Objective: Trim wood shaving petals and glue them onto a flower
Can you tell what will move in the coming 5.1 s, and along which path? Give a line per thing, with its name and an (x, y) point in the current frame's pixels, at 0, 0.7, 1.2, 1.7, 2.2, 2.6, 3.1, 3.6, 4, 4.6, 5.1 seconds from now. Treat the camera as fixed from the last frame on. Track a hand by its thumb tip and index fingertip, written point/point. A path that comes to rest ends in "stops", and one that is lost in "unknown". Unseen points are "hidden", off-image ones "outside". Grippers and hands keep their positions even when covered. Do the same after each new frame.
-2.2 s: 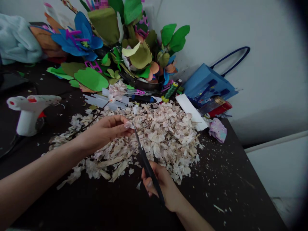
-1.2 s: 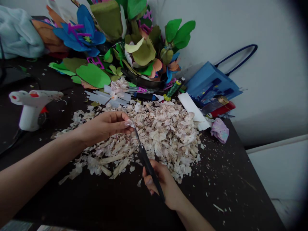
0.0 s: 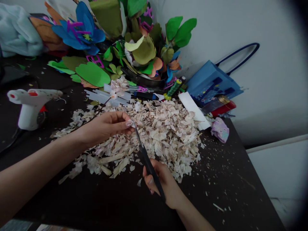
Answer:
black-handled scissors: (146, 158) (145, 158) (145, 157) (144, 159) (144, 159) (143, 159) (143, 159) (144, 160) (144, 161) (159, 144) (163, 142)
small wood shaving petal: (132, 124) (130, 124) (130, 123) (128, 124) (128, 127) (127, 127) (128, 128) (127, 128) (123, 132) (138, 149) (145, 160)
left hand: (136, 124)/(130, 126) (133, 125)/(130, 126) (134, 125)/(132, 127) (131, 127)/(130, 127) (131, 131)/(129, 131) (131, 132)/(129, 132) (132, 133)/(129, 132) (130, 133)/(127, 133) (126, 137)/(126, 137) (141, 153)/(136, 154) (150, 166)/(143, 163)
right hand: (145, 177)/(146, 179) (140, 178)/(146, 179) (138, 178)/(146, 178) (139, 178)/(146, 180) (140, 181)/(145, 181) (139, 179)/(144, 181) (139, 179)/(145, 180) (138, 181)/(145, 182) (139, 182)/(149, 182) (143, 167)/(150, 162) (145, 165)/(151, 158)

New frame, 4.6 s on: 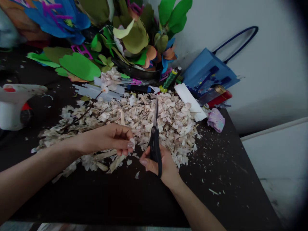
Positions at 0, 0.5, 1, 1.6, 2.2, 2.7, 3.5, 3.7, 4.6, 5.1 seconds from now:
black-handled scissors: (154, 137) (159, 135) (160, 134) (165, 133) (164, 133) (164, 134) (162, 134) (162, 134) (144, 145) (143, 147)
small wood shaving petal: (132, 143) (141, 154) (142, 156) (145, 154) (146, 157) (146, 157) (144, 150) (144, 151) (139, 140) (137, 137)
left hand: (136, 147)/(131, 149) (146, 159)/(139, 157) (143, 154)/(137, 158) (148, 155)/(139, 159) (147, 158)/(139, 161) (146, 160)/(141, 161) (148, 152)/(141, 154) (149, 153)/(142, 155) (145, 143)/(137, 145) (141, 140)/(136, 139)
right hand: (138, 160)/(147, 155) (140, 159)/(148, 152) (143, 160)/(149, 154) (146, 155)/(152, 149) (150, 148)/(150, 149) (147, 153)/(152, 150) (143, 157)/(150, 149) (143, 156)/(150, 150) (147, 153)/(150, 150) (148, 155)/(149, 152)

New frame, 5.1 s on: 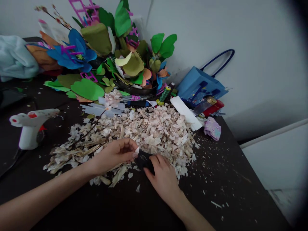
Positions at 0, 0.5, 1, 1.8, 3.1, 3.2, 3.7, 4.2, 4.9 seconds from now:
small wood shaving petal: (137, 151) (134, 146) (135, 150) (125, 150) (100, 130) (99, 128) (94, 119) (94, 120) (97, 120)
white hot glue gun: (33, 124) (33, 124) (33, 124) (33, 124) (32, 122) (32, 122) (33, 128) (47, 133) (54, 134)
left hand: (140, 154)/(136, 152) (136, 149)/(135, 141) (135, 152)/(138, 135) (123, 149)/(127, 139) (42, 130)/(26, 137) (41, 130)/(24, 140) (39, 140)/(47, 137) (45, 148)/(52, 139) (50, 150)/(54, 143)
right hand: (148, 167)/(149, 164) (149, 165)/(148, 164) (130, 153)/(136, 151) (123, 149)/(128, 151) (97, 131)/(106, 132) (97, 128)/(106, 130) (93, 117)/(99, 120) (94, 118)/(101, 120) (97, 118)/(104, 121)

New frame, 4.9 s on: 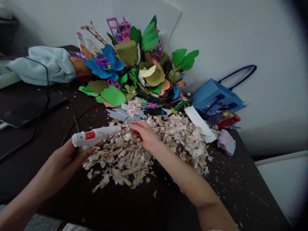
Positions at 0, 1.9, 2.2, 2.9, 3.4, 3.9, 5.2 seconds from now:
small wood shaving petal: (127, 127) (147, 126) (144, 110) (135, 110) (141, 117) (140, 124) (138, 125)
white hot glue gun: (94, 137) (73, 124) stops
wood shaving flower on a twig: (134, 107) (134, 107) (134, 107) (135, 118) (140, 120) (139, 123) (137, 124)
right hand: (127, 125)/(132, 128) (146, 125)/(150, 126) (143, 110)/(148, 111) (136, 109)/(137, 111) (145, 116)/(145, 120) (146, 123)/(145, 128) (144, 125)/(144, 130)

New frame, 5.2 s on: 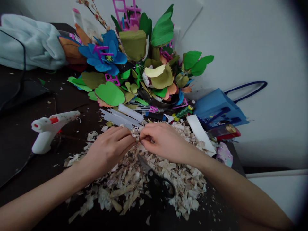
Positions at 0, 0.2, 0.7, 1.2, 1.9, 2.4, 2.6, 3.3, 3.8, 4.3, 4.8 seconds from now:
wood shaving flower on a twig: (137, 136) (136, 135) (137, 134) (136, 133) (141, 118) (142, 113) (141, 110) (142, 113) (142, 107) stops
left hand: (136, 142)/(134, 144) (136, 142)/(134, 144) (133, 139)/(133, 142) (132, 138)/(132, 141) (122, 123)/(120, 125) (124, 117)/(122, 119) (124, 116)/(123, 117) (125, 117)/(124, 117) (125, 113)/(124, 113) (127, 114)/(125, 113) (125, 116)/(122, 114)
right hand: (146, 139)/(146, 146) (145, 139)/(144, 145) (144, 136)/(144, 142) (142, 134)/(143, 139) (161, 166)/(160, 168) (165, 188)/(162, 189) (166, 193)/(163, 193) (166, 199)/(160, 197) (165, 197)/(160, 196) (166, 194)/(160, 192) (166, 193)/(160, 191)

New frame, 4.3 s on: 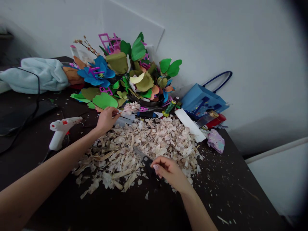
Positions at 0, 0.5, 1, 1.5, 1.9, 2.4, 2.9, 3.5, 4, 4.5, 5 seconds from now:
black-handled scissors: (148, 162) (148, 162) (148, 162) (151, 164) (150, 164) (154, 161) (172, 149) (172, 148) (171, 147) (171, 146) (179, 146)
left hand: (120, 115)/(118, 114) (119, 116)/(116, 115) (117, 120)/(113, 112) (131, 136)/(131, 138) (126, 139)/(126, 141) (124, 137)/(123, 139) (125, 137)/(124, 139) (117, 118)/(114, 117) (116, 115)/(115, 116) (116, 115)/(114, 112) (127, 121)/(124, 123)
right hand: (153, 165)/(151, 168) (154, 164)/(152, 168) (154, 163)/(152, 167) (157, 170)/(158, 167) (155, 174)/(157, 168) (161, 171)/(162, 169) (173, 162)/(168, 162) (175, 158)/(167, 159) (173, 156)/(166, 158) (173, 156)/(166, 158) (177, 157)/(170, 157)

